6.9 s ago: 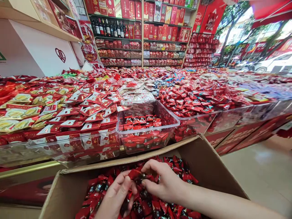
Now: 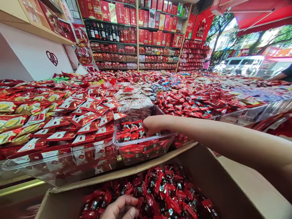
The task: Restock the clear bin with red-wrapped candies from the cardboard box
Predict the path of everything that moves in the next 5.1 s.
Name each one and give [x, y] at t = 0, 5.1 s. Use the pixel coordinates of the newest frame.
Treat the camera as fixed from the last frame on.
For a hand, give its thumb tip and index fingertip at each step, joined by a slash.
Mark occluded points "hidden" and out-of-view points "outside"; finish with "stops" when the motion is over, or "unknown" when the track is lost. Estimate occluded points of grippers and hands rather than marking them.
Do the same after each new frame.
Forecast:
right hand: [148, 137]/[149, 134] [147, 122]/[145, 119]

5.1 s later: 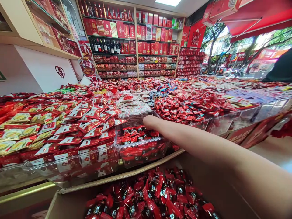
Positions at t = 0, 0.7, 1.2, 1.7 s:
right hand: [146, 127]/[145, 124] [134, 158]/[136, 158] unknown

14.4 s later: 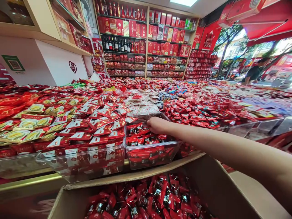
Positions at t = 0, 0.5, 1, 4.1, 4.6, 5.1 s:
right hand: [151, 128]/[150, 128] [152, 131]/[151, 131] [148, 122]/[148, 123] [134, 147]/[138, 143] [140, 174]/[142, 174] outside

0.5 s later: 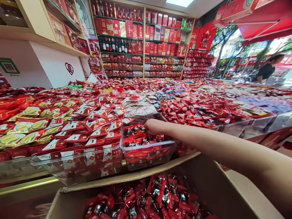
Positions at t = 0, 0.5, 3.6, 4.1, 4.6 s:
right hand: [150, 131]/[149, 131] [145, 122]/[145, 123] [131, 148]/[135, 144] [136, 174]/[139, 175] outside

